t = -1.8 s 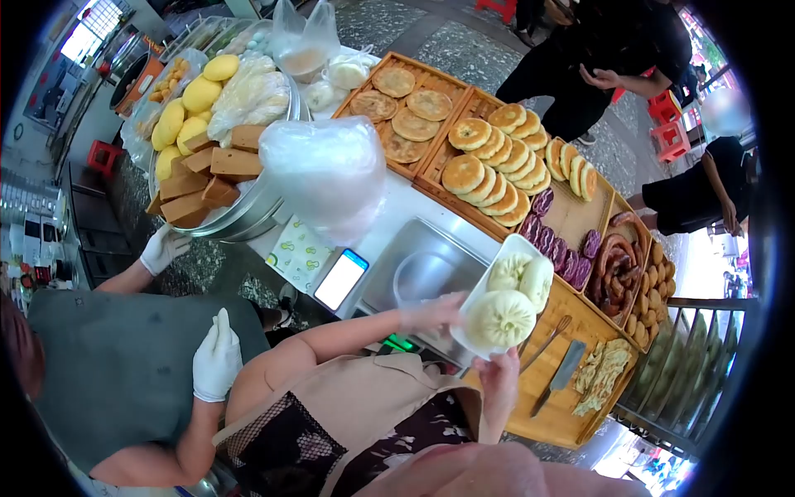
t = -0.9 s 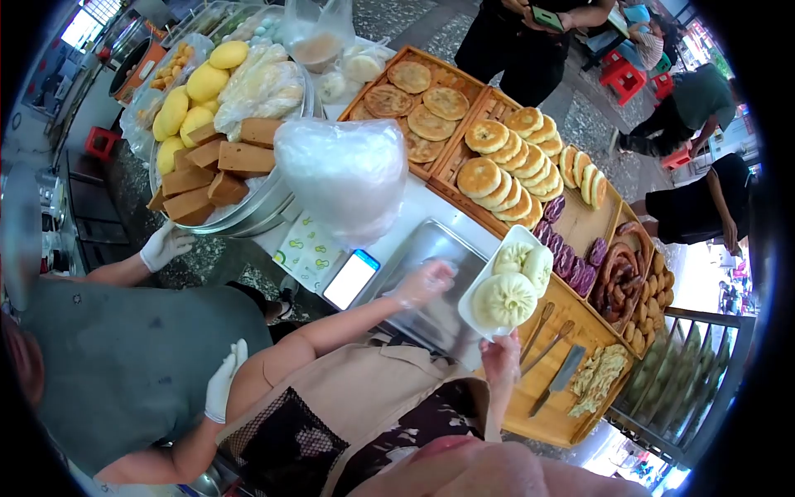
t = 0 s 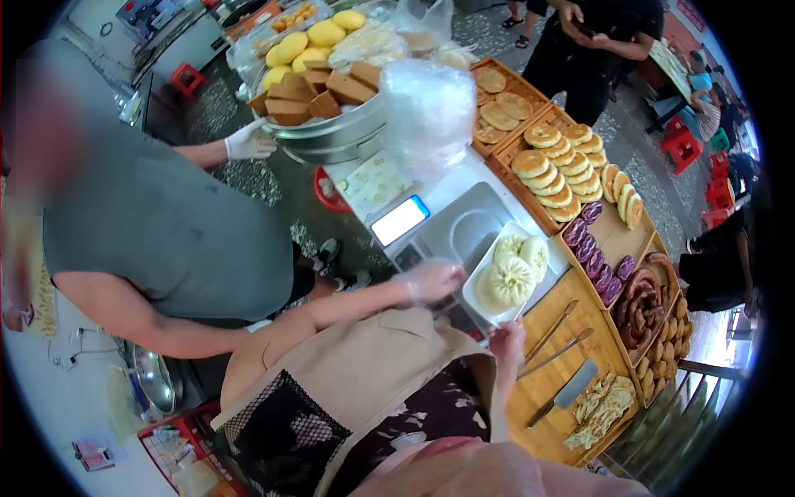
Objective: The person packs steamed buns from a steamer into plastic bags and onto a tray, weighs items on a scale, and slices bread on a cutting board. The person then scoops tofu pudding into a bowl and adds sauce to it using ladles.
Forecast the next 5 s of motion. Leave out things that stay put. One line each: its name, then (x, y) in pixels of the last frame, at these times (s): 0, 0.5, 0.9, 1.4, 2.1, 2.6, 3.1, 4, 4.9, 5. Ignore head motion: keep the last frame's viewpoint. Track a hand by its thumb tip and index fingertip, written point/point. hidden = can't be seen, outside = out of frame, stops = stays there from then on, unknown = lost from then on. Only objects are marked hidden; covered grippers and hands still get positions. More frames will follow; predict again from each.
white tray of steamed buns: (507, 275) (505, 227) (520, 166) (562, 196) (615, 237) (648, 239) stops
left hand: (455, 279)/(458, 276) (290, 225)/(293, 228) (376, 96)/(379, 94) (399, 84)/(400, 72) (390, 97)/(386, 79) (389, 102)/(383, 83) (393, 101)/(387, 82) (398, 101)/(391, 80) (399, 95)/(396, 74) (399, 96)/(398, 75)
right hand: (504, 323)/(508, 307) (496, 273)/(504, 258) (509, 211)/(517, 199) (546, 237)/(554, 229) (599, 265)/(606, 256) (633, 250)/(639, 249) (630, 261)/(630, 262) (648, 267)/(649, 273) (546, 313)/(542, 315) (532, 315)/(527, 314)

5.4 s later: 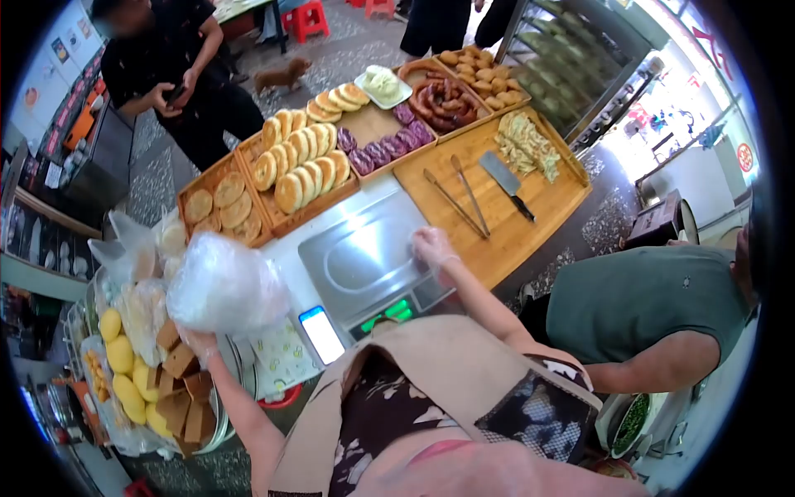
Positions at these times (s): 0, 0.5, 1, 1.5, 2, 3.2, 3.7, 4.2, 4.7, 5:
left hand: (202, 316)/(179, 308) (200, 318)/(182, 309) (198, 313)/(182, 305) (201, 319)/(186, 309) (201, 314)/(189, 309) (308, 351)/(290, 346) (308, 350)/(288, 342) (305, 352)/(296, 346) stops
right hand: (414, 238)/(413, 244) (405, 226)/(404, 230) (407, 111)/(398, 119) (383, 122)/(369, 131) (343, 264)/(341, 267) (357, 280)/(355, 282) (361, 284)/(363, 290) (359, 283)/(359, 288) stops

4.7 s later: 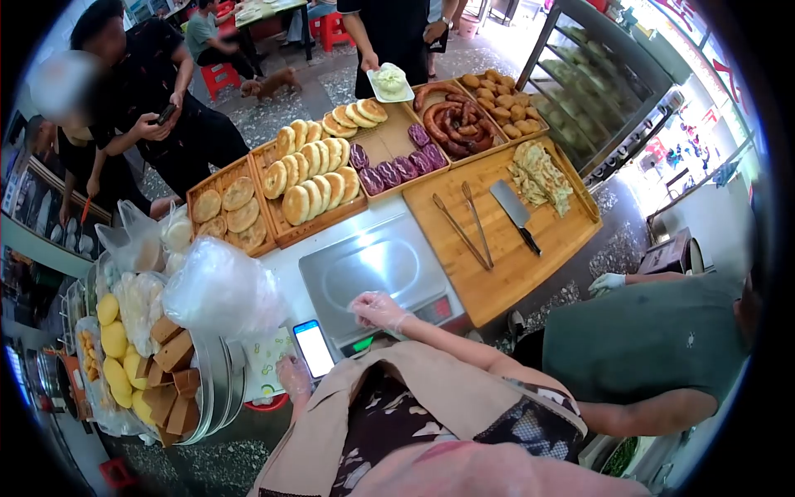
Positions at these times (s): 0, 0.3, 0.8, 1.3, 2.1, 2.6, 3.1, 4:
right hand: (352, 307)/(353, 311) (351, 305)/(351, 310) (353, 307)/(355, 310) (353, 310)/(354, 314) (372, 99)/(392, 63) (350, 40)/(372, 5) (485, 49)/(509, 32) (582, 169)/(583, 168)

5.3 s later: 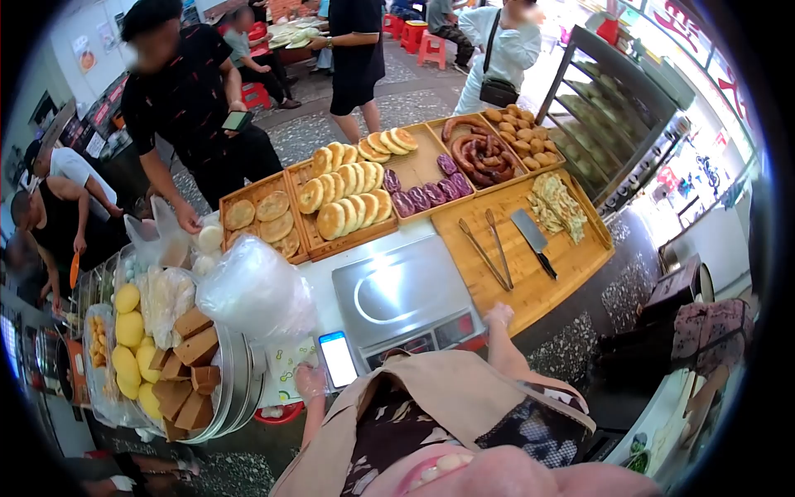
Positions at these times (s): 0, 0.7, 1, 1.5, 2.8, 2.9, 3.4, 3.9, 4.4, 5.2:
right hand: (490, 310)/(495, 309) (484, 298)/(489, 302) (475, 287)/(481, 291) (476, 286)/(481, 290) (487, 294)/(491, 301) (486, 294)/(491, 300) (483, 292)/(490, 297) (473, 296)/(485, 305) stops

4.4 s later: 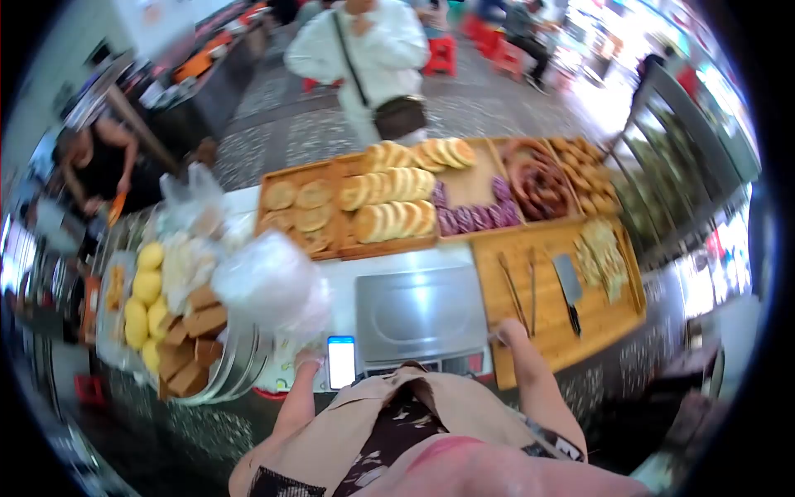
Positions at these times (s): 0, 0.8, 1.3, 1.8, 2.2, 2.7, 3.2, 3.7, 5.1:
left hand: (323, 355)/(312, 356) (323, 355)/(312, 355) (324, 353)/(309, 355) (306, 368)/(305, 368) (476, 374)/(470, 374) (495, 380)/(489, 377) (509, 364)/(505, 359) (520, 355)/(514, 352) (455, 371)/(453, 370)
right hand: (487, 340)/(500, 342) (487, 339)/(501, 346) (489, 339)/(501, 345) (497, 337)/(500, 343) (556, 347)/(553, 352) (677, 217)/(681, 208) (725, 270)/(730, 257) (721, 261)/(722, 252) (542, 290)/(541, 284)

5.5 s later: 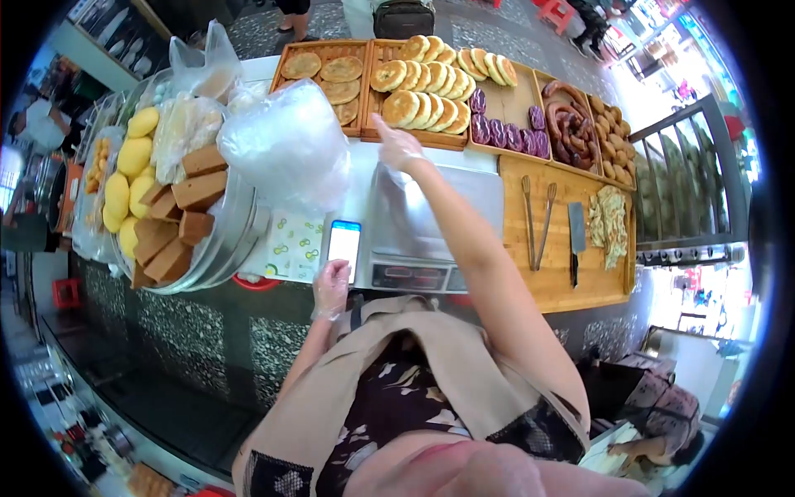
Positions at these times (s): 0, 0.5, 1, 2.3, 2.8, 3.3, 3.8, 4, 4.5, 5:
metal steamer drawer of buns: hidden hidden hidden hidden hidden hidden (698, 317) (698, 317) (679, 278) (684, 292)
left hand: (347, 268)/(346, 265) (295, 270)/(294, 268) (311, 255)/(312, 253) (345, 241)/(344, 240) (357, 225)/(355, 228) (421, 236)/(420, 234) (673, 317)/(676, 314) (711, 290)/(712, 288) (675, 279)/(673, 276) (663, 300)/(662, 298)
right hand: (390, 147)/(380, 117) (340, 134)/(338, 114) (354, 126)/(347, 108) (384, 164)/(395, 176) (451, 173)/(451, 181) (490, 228)/(485, 241) (619, 353)/(611, 357) (647, 335)/(642, 339) (670, 269)/(673, 265) (653, 306)/(654, 306)

